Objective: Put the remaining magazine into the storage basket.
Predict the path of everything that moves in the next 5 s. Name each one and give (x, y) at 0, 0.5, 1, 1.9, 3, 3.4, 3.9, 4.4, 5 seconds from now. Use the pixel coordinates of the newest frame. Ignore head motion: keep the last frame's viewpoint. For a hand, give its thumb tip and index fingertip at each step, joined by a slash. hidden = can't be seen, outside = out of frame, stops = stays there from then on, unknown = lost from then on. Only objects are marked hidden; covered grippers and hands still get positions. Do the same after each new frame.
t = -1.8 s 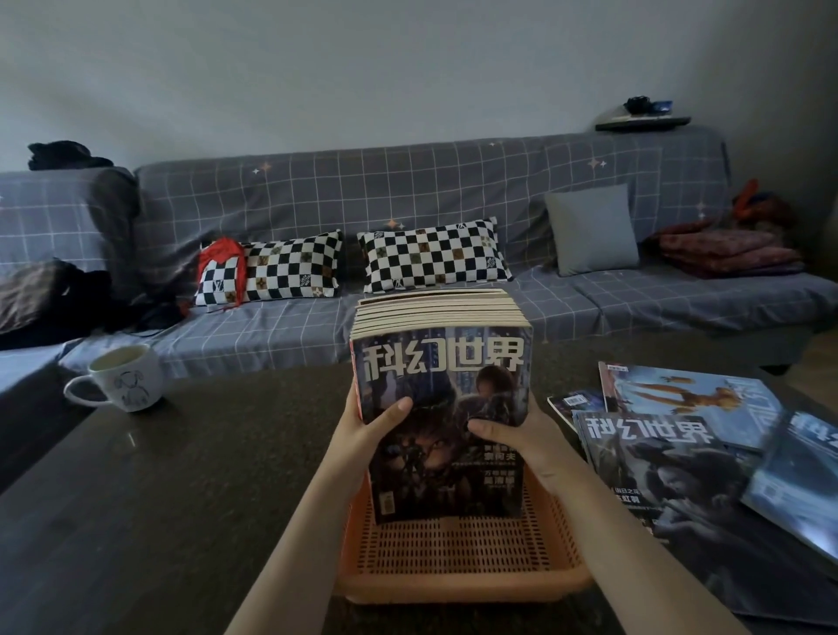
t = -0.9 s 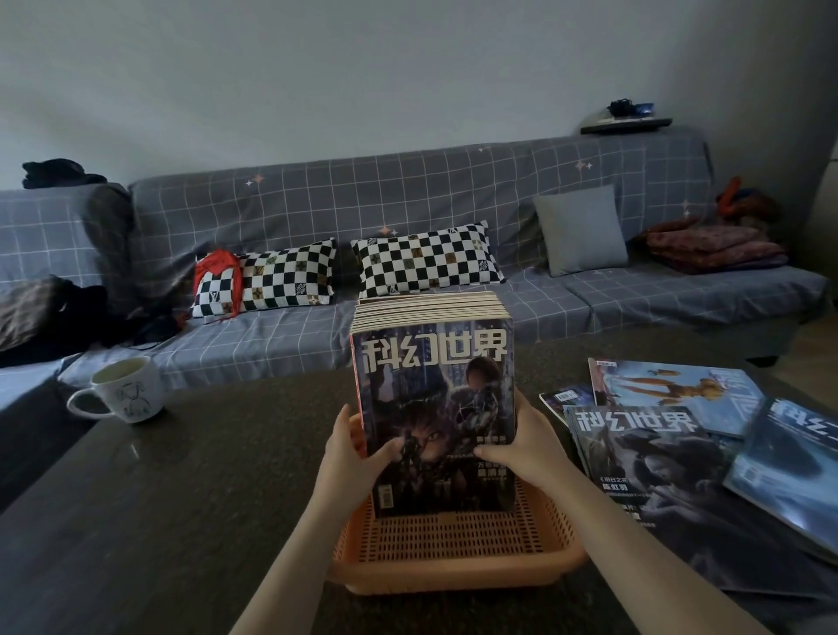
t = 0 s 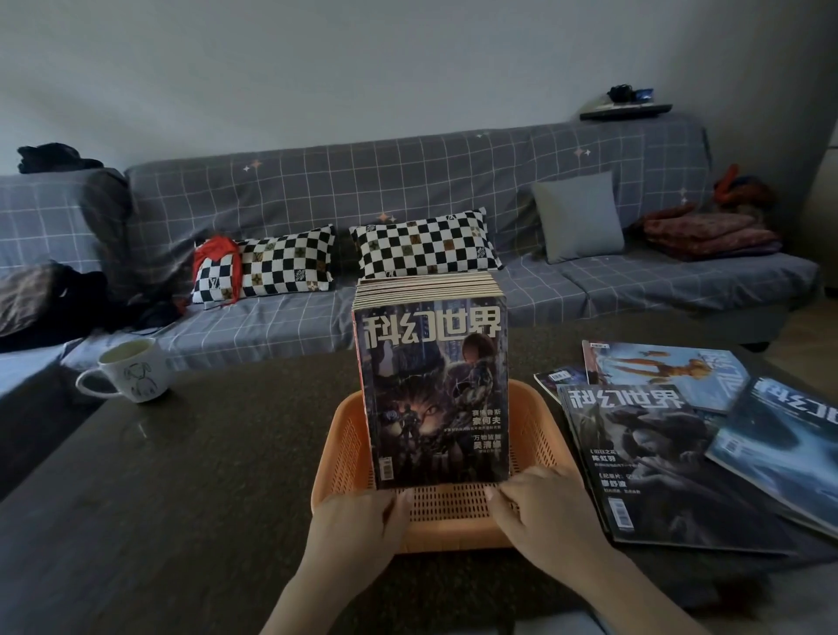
magazine with sepia figure cover: (657, 461) (657, 461) (654, 460) (649, 463) (691, 499) (713, 392) (530, 381) (443, 390) (443, 397)
left hand: (418, 487)/(412, 512) (476, 518)/(448, 538) (485, 521)/(456, 535) (486, 524)/(463, 531) (479, 522)/(467, 518) (478, 517)/(463, 525) (485, 520)/(459, 532) (481, 517)/(450, 538) (484, 517)/(452, 531)
right hand: (484, 482)/(487, 499) (512, 477)/(539, 522) (644, 481)/(719, 481) (709, 483)/(748, 489) (759, 493)/(745, 486) (800, 409)/(791, 389) (590, 402)/(591, 377) (509, 400)/(503, 383) (486, 391)/(489, 375)

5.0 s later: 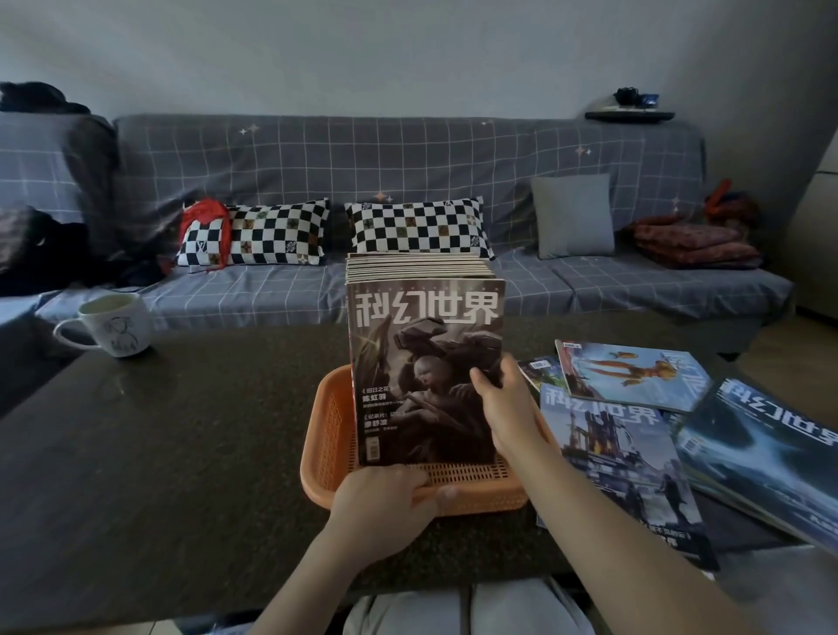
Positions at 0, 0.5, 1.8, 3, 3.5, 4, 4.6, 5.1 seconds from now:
magazine with rocket launch tower cover: (622, 469) (622, 469) (618, 469) (683, 480) (664, 329) (474, 345) (421, 370) (426, 373)
left hand: (457, 483)/(425, 497) (454, 483)/(421, 500) (458, 487)/(424, 505) (452, 483)/(433, 496) (457, 483)/(430, 510) (455, 484)/(429, 492) (458, 485)/(425, 504) (475, 488)/(432, 498)
right hand: (469, 369)/(473, 354) (469, 366)/(490, 346) (648, 496)/(661, 500) (742, 480)/(741, 486) (726, 349)/(718, 351) (527, 352)/(523, 349) (476, 369)/(470, 366) (476, 376)/(492, 369)

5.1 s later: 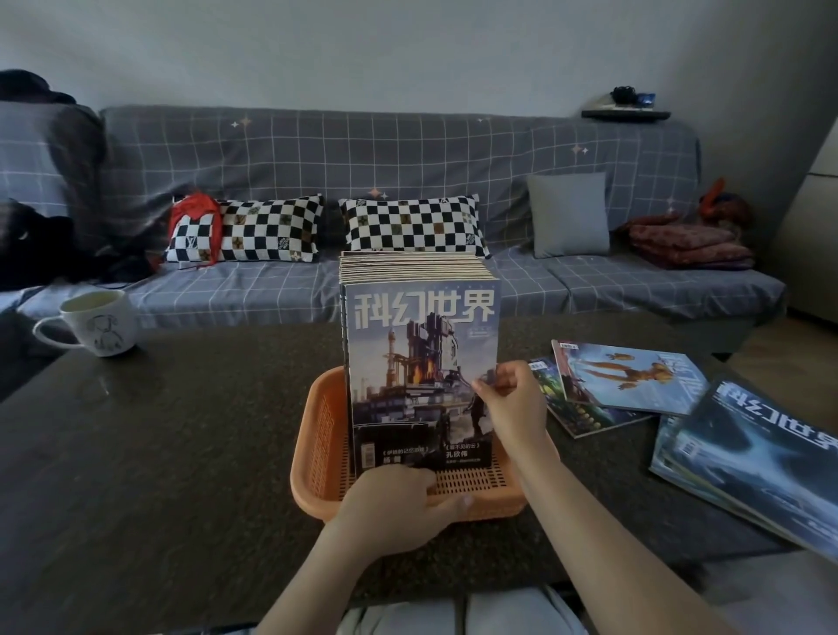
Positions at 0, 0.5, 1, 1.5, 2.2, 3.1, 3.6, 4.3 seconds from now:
magazine with dark teal space cover: (766, 454) (766, 454) (766, 454) (766, 454) (766, 454) (766, 454) (772, 456) (732, 409)
left hand: (472, 496)/(427, 506) (473, 498)/(431, 502) (479, 501)/(436, 508) (489, 506)/(450, 503) (507, 497)/(477, 466) (683, 450)/(675, 444) (704, 444)/(676, 432) (633, 419)/(635, 415)
right hand: (473, 379)/(490, 372) (475, 384)/(487, 368) (481, 390)/(487, 363) (489, 433)/(490, 396) (507, 460)/(497, 440) (728, 479)/(721, 466) (776, 493)/(823, 511) (770, 458)/(774, 455)

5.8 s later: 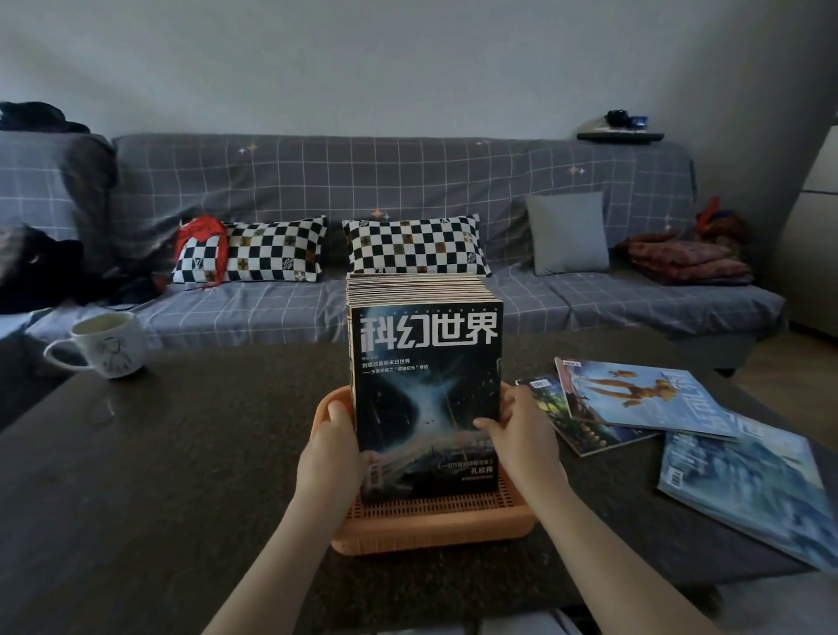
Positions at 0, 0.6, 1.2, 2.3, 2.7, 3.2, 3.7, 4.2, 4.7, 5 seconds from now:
magazine with green waterfall cover: (746, 482) (746, 482) (746, 482) (746, 482) (743, 474) (767, 536) (780, 566) (612, 457) (464, 378) (433, 382)
left hand: (371, 451)/(347, 413) (376, 423)/(361, 411) (407, 444)/(406, 445) (688, 473)/(680, 455) (682, 461)/(657, 448) (702, 524)/(698, 522) (683, 551)/(688, 532) (539, 443)/(531, 429) (403, 403)/(390, 397) (388, 428)/(363, 431)
right hand: (476, 418)/(494, 390) (464, 423)/(484, 379) (481, 431)/(492, 390) (747, 509)/(753, 495) (790, 524)/(809, 530) (824, 588)/(831, 613) outside (676, 512)/(696, 459) (506, 418)/(529, 379) (471, 414)/(490, 392)

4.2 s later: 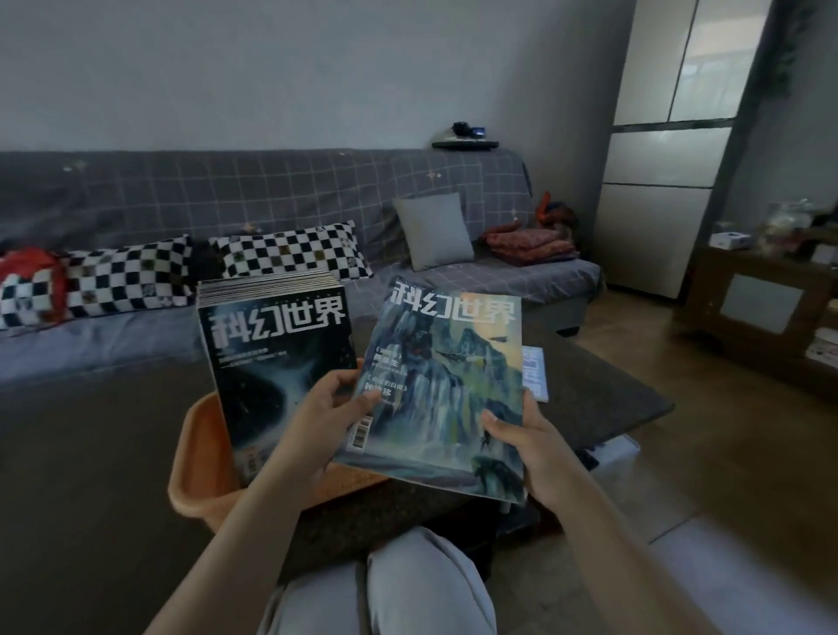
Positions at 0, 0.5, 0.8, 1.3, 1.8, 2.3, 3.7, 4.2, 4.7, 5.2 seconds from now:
magazine with green waterfall cover: (439, 389) (317, 353) (298, 367) (298, 388) (300, 389) (297, 390) (276, 379) stops
light blue magazine with orange robot: (534, 373) (534, 373) (534, 373) (534, 373) (534, 373) (534, 373) (534, 373) (491, 345) (548, 377) (550, 388)
left hand: (376, 387)/(371, 380) (257, 380)/(247, 379) (255, 412)/(230, 419) (252, 431)/(225, 431) (257, 380)/(220, 362) (253, 382)/(222, 363) (457, 355)/(452, 347) (455, 355)/(435, 349) (501, 374)/(475, 362) (517, 399)/(495, 386)
right hand: (475, 413)/(495, 377) (356, 378)/(369, 342) (334, 385)/(349, 364) (335, 402)/(354, 365) (309, 373)/(331, 353) (307, 372)/(330, 353) (488, 360)/(496, 351) (510, 372)/(534, 368) (539, 388)/(578, 385) (555, 413)/(600, 407)

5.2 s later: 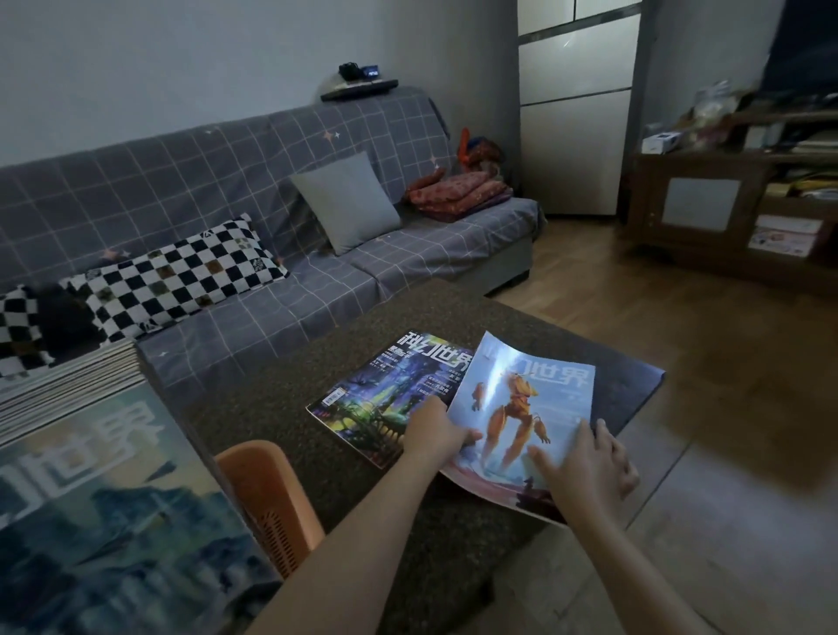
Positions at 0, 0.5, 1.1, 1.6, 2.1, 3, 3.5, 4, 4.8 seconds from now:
light blue magazine with orange robot: (520, 422) (466, 413) (105, 549) (84, 577) (106, 581) (106, 574) (51, 619) stops
left hand: (480, 431)/(448, 416) (410, 468)/(377, 470) outside outside outside (25, 629)/outside outside (340, 456)/(324, 437) (393, 381)/(360, 364)
right hand: (532, 441)/(586, 414) (505, 465)/(517, 448) (230, 541)/(243, 510) (181, 567)/(197, 518) (204, 557)/(226, 533) (164, 548)/(211, 481) (200, 548)/(229, 468) (400, 453)/(402, 426) (414, 404)/(459, 376)

